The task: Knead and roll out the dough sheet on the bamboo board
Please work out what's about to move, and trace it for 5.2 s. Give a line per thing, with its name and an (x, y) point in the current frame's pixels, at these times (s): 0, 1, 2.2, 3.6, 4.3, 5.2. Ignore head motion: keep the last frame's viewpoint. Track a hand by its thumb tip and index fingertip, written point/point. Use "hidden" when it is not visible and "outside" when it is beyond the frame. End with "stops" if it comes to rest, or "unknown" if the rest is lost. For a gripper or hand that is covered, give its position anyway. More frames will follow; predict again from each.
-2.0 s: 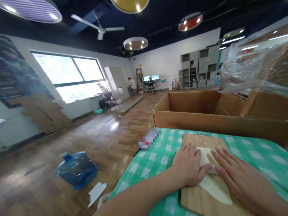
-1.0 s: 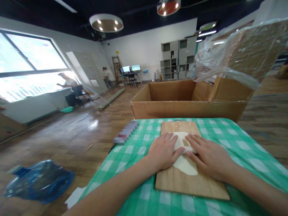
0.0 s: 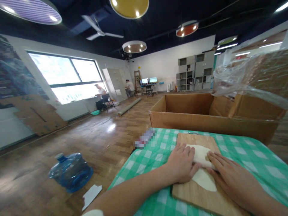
wooden rolling pin: (203, 163) (196, 146) (198, 139) (198, 156) (198, 148) (198, 151)
left hand: (202, 167)/(195, 150) (190, 139)/(190, 137) (187, 124)/(184, 127) (192, 161)/(185, 146) (194, 145)/(187, 137) (195, 151)/(189, 142)
right hand: (209, 171)/(205, 158) (204, 142)/(203, 141) (208, 122)/(213, 130) (206, 168)/(210, 149) (204, 145)/(202, 141) (204, 150)/(206, 140)

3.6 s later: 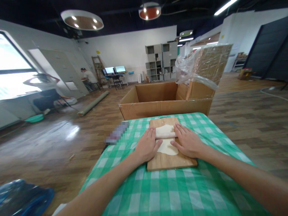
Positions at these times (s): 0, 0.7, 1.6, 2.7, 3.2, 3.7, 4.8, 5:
wooden rolling pin: (166, 136) (166, 129) (166, 132) (168, 136) (168, 144) (165, 143) (167, 153) (168, 155)
left hand: (161, 141)/(156, 130) (162, 128)/(158, 123) (163, 132)/(159, 126) (167, 136)/(159, 130) (169, 161)/(161, 139) (166, 145)/(161, 133) (171, 171)/(169, 146) (172, 182)/(171, 152)
right hand: (171, 143)/(174, 128) (170, 126)/(169, 123) (170, 130)/(172, 122) (171, 137)/(173, 131) (178, 157)/(176, 138) (167, 136)/(166, 129) (166, 170)/(165, 143) (166, 177)/(164, 150)

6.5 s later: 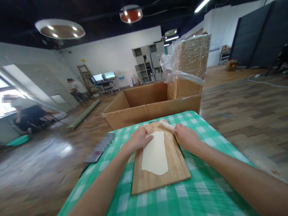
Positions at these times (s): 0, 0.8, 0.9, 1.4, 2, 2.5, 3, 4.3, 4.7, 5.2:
pale dough sheet: (155, 153) (154, 154) (153, 154) (154, 150) (152, 150) (152, 157) (152, 159) (154, 158) (156, 158) (155, 155)
wooden rolling pin: (176, 130) (186, 137) (184, 140) (180, 155) stops
left hand: (152, 136)/(149, 135) (152, 136)/(150, 138) (152, 135)/(151, 137) (156, 130)/(156, 133) (150, 139)/(149, 141) (145, 154)/(153, 151) (151, 154)/(152, 149) (150, 153)/(153, 150) (150, 153)/(152, 151) (155, 150)/(151, 151)
right hand: (176, 131)/(178, 132) (182, 131)/(185, 133) (181, 134)/(183, 135) (166, 135)/(165, 124) (158, 135)/(159, 133) (158, 149)/(155, 152) (163, 158)/(159, 163) (168, 167)/(162, 166) (161, 152)/(157, 145) (156, 149)/(162, 145)

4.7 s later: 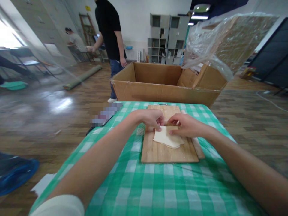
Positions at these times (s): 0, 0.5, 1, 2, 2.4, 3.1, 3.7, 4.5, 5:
pale dough sheet: (167, 137) (170, 134) (174, 126) (180, 116) (181, 118) (180, 115) stops
left hand: (159, 132)/(161, 130) (169, 129)/(163, 129) (176, 118)/(166, 123) (181, 110)/(176, 115) (183, 112)/(177, 114) (182, 104)/(179, 106) (180, 103)/(180, 107) (179, 104)/(175, 104) (180, 102)/(178, 100)
right hand: (171, 133)/(168, 126) (168, 129)/(173, 128) (171, 117)/(173, 122) (182, 102)/(181, 110) (183, 102)/(180, 109) (184, 101)/(182, 106) (181, 104)/(179, 104) (182, 102)/(181, 106) (184, 101)/(182, 105)

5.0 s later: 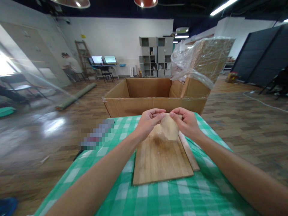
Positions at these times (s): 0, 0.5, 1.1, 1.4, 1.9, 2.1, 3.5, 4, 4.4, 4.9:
pale dough sheet: (169, 127) (167, 129) (165, 127) (163, 127) (162, 126) (166, 125) (168, 130) (167, 128) (167, 128) (167, 130)
left hand: (167, 115)/(166, 113) (169, 117)/(168, 118) (165, 116)/(166, 118) (164, 113)/(164, 118) (163, 113)/(164, 117) (165, 117)/(166, 120) (169, 121)/(168, 127) (167, 121)/(166, 123) (166, 120)/(166, 122) (167, 120)/(169, 122)
right hand: (171, 114)/(170, 117) (167, 117)/(169, 119) (169, 116)/(171, 123) (169, 116)/(171, 124) (167, 120)/(168, 125) (170, 116)/(170, 121) (169, 117)/(170, 122) (170, 118)/(171, 122) (168, 119)/(169, 122) (167, 121)/(166, 121)

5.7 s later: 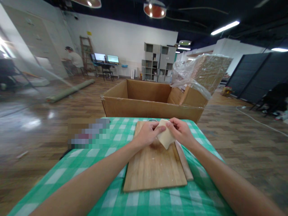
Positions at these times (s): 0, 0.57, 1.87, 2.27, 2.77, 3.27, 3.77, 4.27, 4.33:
pale dough sheet: (166, 135) (166, 136) (157, 139) (164, 137) (166, 133) (164, 133) (164, 135) (167, 134) (167, 135)
left hand: (167, 127)/(162, 134) (167, 128)/(168, 128) (164, 125)/(164, 128) (165, 130)/(171, 131) (165, 125)/(165, 125) (160, 122)/(163, 124) (163, 125)/(164, 118) (166, 128)/(167, 125) (166, 129)/(167, 125)
right hand: (166, 125)/(166, 127) (167, 124)/(167, 125) (169, 121)/(164, 119) (164, 124)/(167, 131) (170, 118)/(169, 127) (167, 122)/(166, 127) (166, 123)/(165, 127) stops

